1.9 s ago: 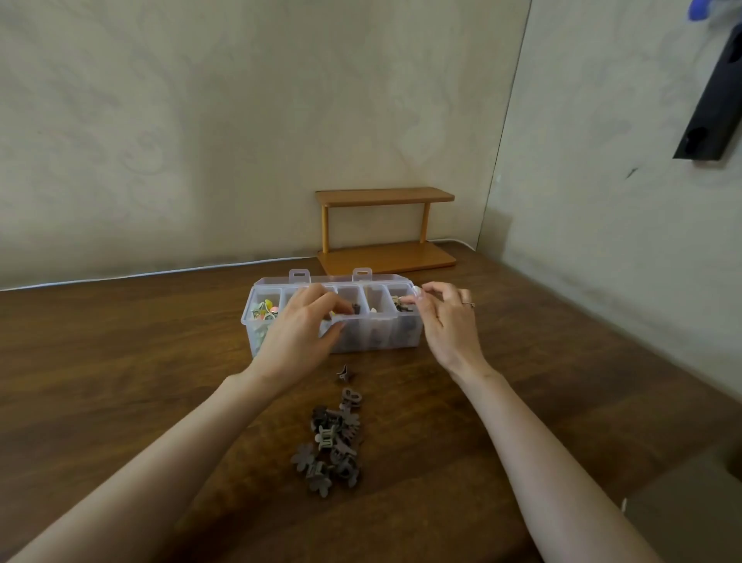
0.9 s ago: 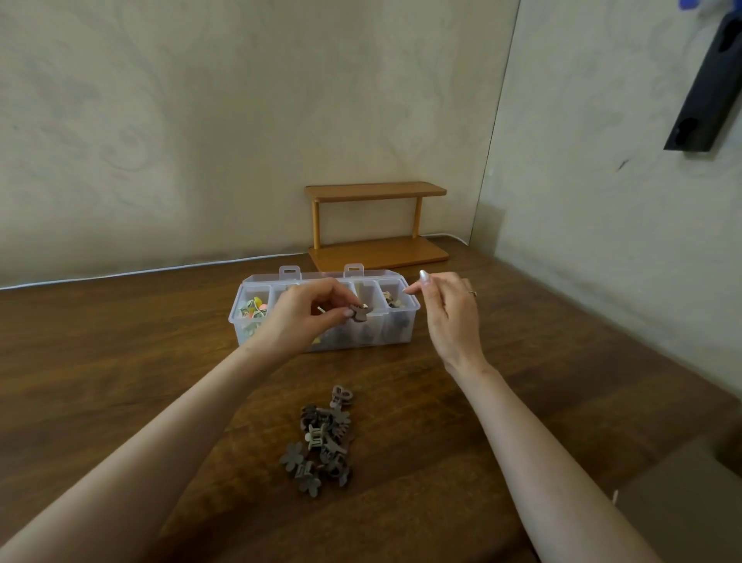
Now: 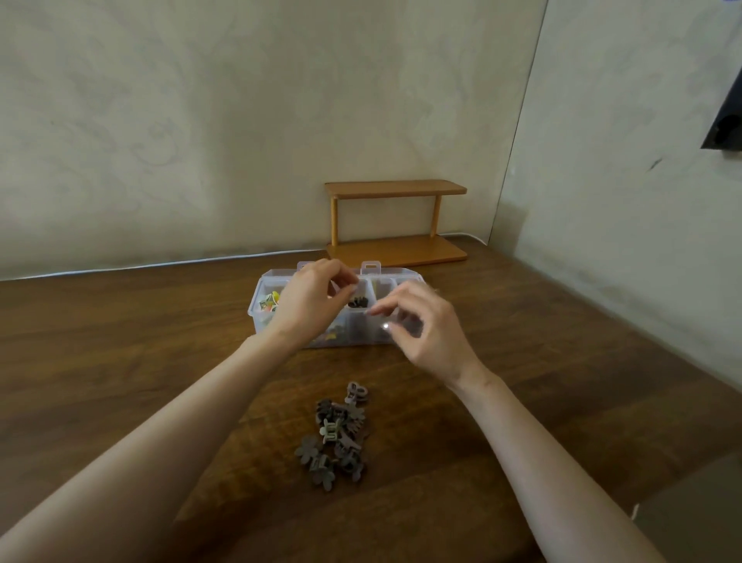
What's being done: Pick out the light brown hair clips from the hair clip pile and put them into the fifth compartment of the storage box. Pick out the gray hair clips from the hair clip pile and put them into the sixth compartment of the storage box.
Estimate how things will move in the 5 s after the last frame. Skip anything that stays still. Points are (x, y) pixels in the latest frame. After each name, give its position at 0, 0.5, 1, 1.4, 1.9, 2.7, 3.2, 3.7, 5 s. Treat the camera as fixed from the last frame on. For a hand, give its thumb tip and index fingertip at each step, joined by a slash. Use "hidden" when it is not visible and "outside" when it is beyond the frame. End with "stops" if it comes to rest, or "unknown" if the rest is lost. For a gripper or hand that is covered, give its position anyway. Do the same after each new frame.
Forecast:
light brown hair clip: (357, 392) (360, 393) (392, 280) hidden hidden hidden hidden hidden hidden
light brown hair clip: (325, 410) (325, 410) (325, 410) (325, 410) (326, 414) (336, 337) (391, 294) hidden hidden
light brown hair clip: hidden hidden hidden hidden hidden (338, 413) (338, 413) (337, 412) (380, 301)
left hand: (354, 285)/(356, 279) (330, 335)/(338, 326) (326, 348)/(323, 354) (342, 380)/(337, 383) (327, 416)/(337, 396) (328, 347)/(332, 333) (329, 391)/(342, 383) (325, 416)/(348, 399) (332, 350)/(332, 336)
right hand: (383, 321)/(371, 313) (357, 400)/(340, 389) (390, 289)/(392, 266) (409, 296)/(402, 277) (394, 303)/(381, 296) (340, 344)/(340, 327) (395, 287)/(399, 267) (406, 292)/(401, 282) (375, 310)/(380, 296)

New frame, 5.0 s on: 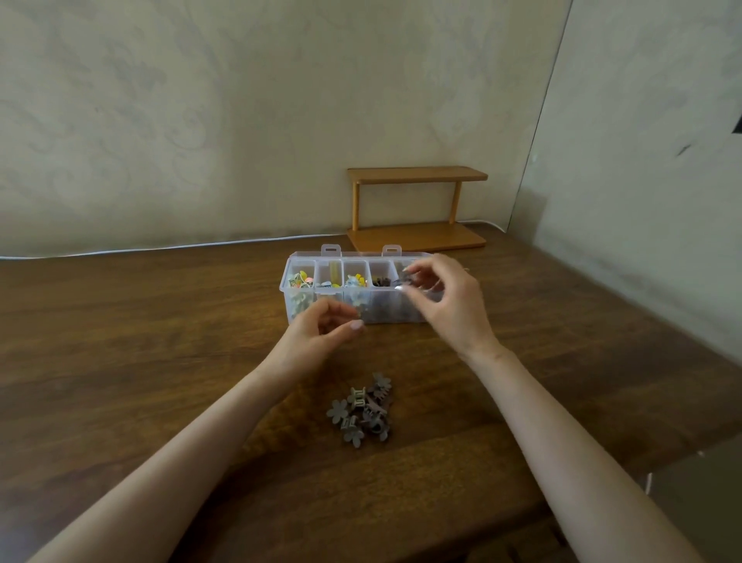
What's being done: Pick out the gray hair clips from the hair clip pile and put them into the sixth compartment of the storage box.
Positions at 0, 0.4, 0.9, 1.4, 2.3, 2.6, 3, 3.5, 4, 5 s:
light brown hair clip: (405, 280) (409, 263) hidden hidden hidden hidden hidden hidden hidden hidden
gray flower hair clip: (381, 382) (381, 382) (381, 382) (380, 375) (439, 259) (436, 261) (431, 273) stops
left hand: (359, 323)/(359, 311) (367, 334)/(367, 328) (378, 363)/(384, 352) (376, 365)/(381, 360) (353, 320)/(356, 312) (350, 324)/(357, 320) (352, 325)/(359, 322) (355, 329)/(362, 326) (361, 332)/(367, 331) (405, 401)/(383, 352)
right hand: (400, 288)/(405, 275) (423, 267)/(427, 240) (443, 267)/(438, 253) (422, 282)/(412, 274) (444, 257)/(446, 261) (439, 254)/(440, 254) (446, 255)/(438, 258) (449, 249)/(438, 268) (447, 254)/(434, 266) (422, 298)/(416, 298)

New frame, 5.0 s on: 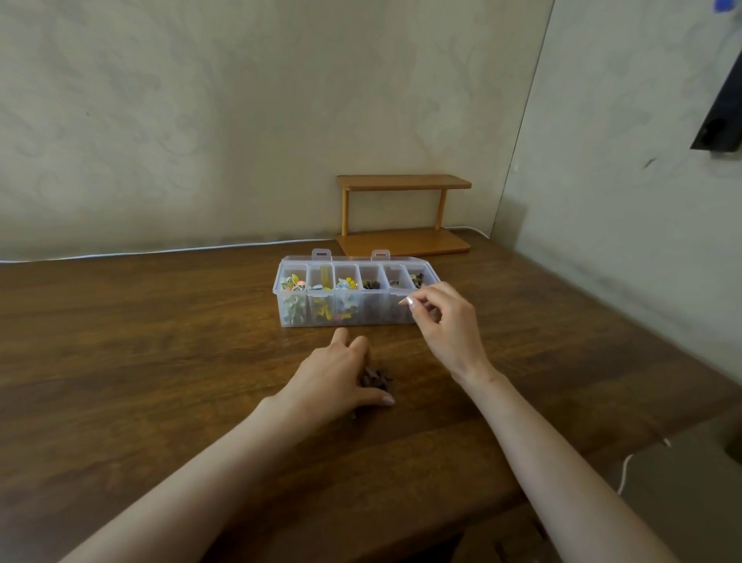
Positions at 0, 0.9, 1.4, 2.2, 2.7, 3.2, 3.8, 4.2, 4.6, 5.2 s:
light brown hair clip: hidden (373, 357) (373, 357) (374, 350) (396, 308) (397, 277) (397, 277) hidden hidden hidden
light brown hair clip: hidden (384, 369) (384, 369) (384, 369) (384, 369) (384, 369) (384, 369) (384, 369) (384, 369) (402, 349)
gray flower hair clip: (350, 395) (350, 395) (350, 395) (350, 395) (350, 395) (350, 341) (337, 336) (337, 343) stops
gray flower hair clip: (330, 409) (330, 409) (330, 409) (330, 409) (330, 409) (330, 409) (330, 409) (342, 380) (353, 353) (353, 356)
gray flower hair clip: (346, 432) (346, 432) (321, 388) (348, 356) (348, 353) (364, 350) stops
left hand: (394, 398)/(373, 352) (347, 378)/(342, 348) (342, 387)/(347, 367) (342, 360)/(350, 332) (352, 358)/(356, 330) (339, 345)/(362, 321) (340, 343)/(333, 326) (372, 346)/(373, 322) (375, 355)/(373, 352) (367, 364)/(352, 318)
right hand: (410, 300)/(404, 300) (414, 300)/(412, 287) (418, 257)/(412, 240) (376, 357)/(365, 336) (395, 319)/(388, 299) (405, 259)/(402, 248) (410, 277)/(394, 264) (412, 285)/(392, 270) (411, 285)/(394, 276) (389, 367)/(382, 346)

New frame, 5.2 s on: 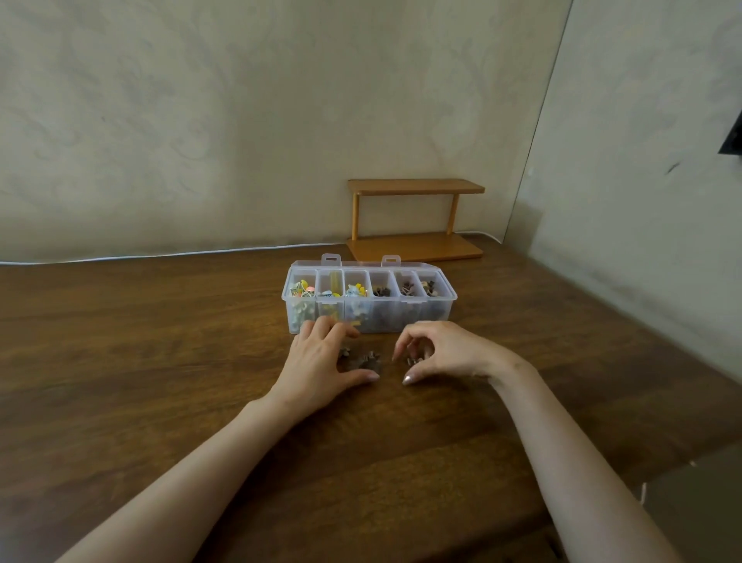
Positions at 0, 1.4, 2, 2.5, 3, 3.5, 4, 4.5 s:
light brown hair clip: (414, 361) (405, 282) hidden hidden hidden hidden hidden hidden
gray flower hair clip: (344, 353) (345, 348) (357, 334) (425, 283) (433, 285) stops
gray flower hair clip: (364, 363) (364, 363) (364, 363) (361, 362) (358, 360) (360, 347) stops
left hand: (377, 373)/(362, 326) (348, 351)/(357, 330) (356, 340)/(359, 319) (382, 368)/(370, 334) (376, 364)/(373, 344) (373, 356)/(376, 342) (367, 351)/(374, 336) (367, 351)/(374, 335)
right hand: (400, 378)/(392, 356) (424, 271)/(408, 252) (384, 303)/(375, 293) (422, 282)/(424, 273) (437, 278)/(436, 277) (450, 264)/(444, 284) stops

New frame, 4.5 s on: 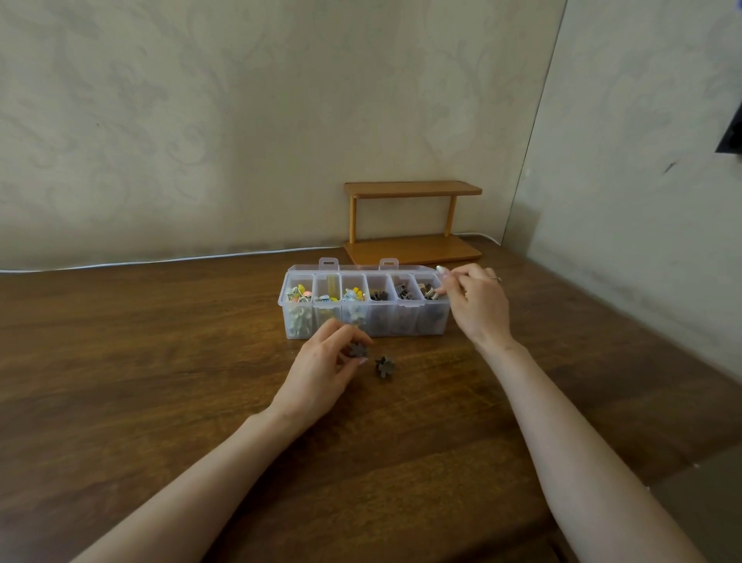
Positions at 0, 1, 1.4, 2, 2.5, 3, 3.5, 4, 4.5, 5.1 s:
gray flower hair clip: (357, 349) (413, 288) (448, 278) (433, 280) (427, 285) hidden hidden hidden hidden hidden
gray flower hair clip: (385, 367) (385, 367) (387, 367) (389, 356) (389, 355) (397, 337) (425, 270) (427, 275) hidden hidden
left hand: (365, 356)/(371, 339) (413, 298)/(414, 275) (397, 369)/(389, 356) (399, 360)/(393, 351) (397, 352)/(396, 344) (406, 341)/(405, 334) (421, 274)/(419, 268) (423, 270)/(418, 266) (412, 273)/(427, 269) (411, 283)/(431, 266)
right hand: (442, 270)/(438, 286) (418, 285)/(426, 277) (455, 275)/(452, 268) (432, 273)/(434, 277) (423, 279)/(427, 280) (436, 276)/(433, 281) (448, 275)/(439, 272) (445, 274)/(436, 281) (445, 267)/(437, 279) (436, 280)/(427, 292)

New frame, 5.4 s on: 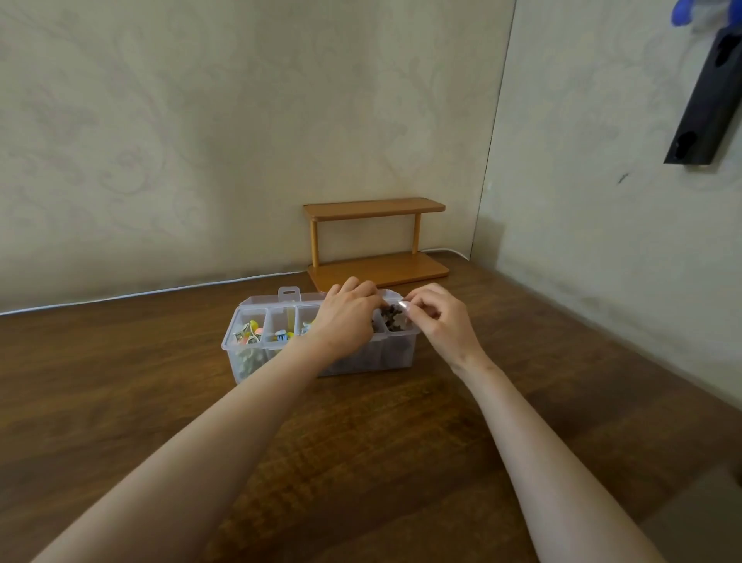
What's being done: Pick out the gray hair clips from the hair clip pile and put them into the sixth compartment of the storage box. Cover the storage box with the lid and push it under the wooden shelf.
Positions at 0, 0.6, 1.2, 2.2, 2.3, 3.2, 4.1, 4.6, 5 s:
left hand: (375, 315)/(389, 296) (377, 311)/(397, 303) (382, 314)/(404, 308) (241, 308)/(238, 294) (239, 308)/(234, 301) (234, 309)/(247, 287) (237, 321)/(238, 299) (246, 316)/(258, 307) (279, 316)/(255, 308)
right hand: (402, 305)/(401, 316) (401, 304)/(402, 305) (420, 287)/(411, 302) (396, 304)/(390, 305) (392, 307)/(391, 308) (423, 253)/(410, 262) (401, 314)/(401, 288) (397, 309)/(383, 311) (368, 315)/(385, 310)

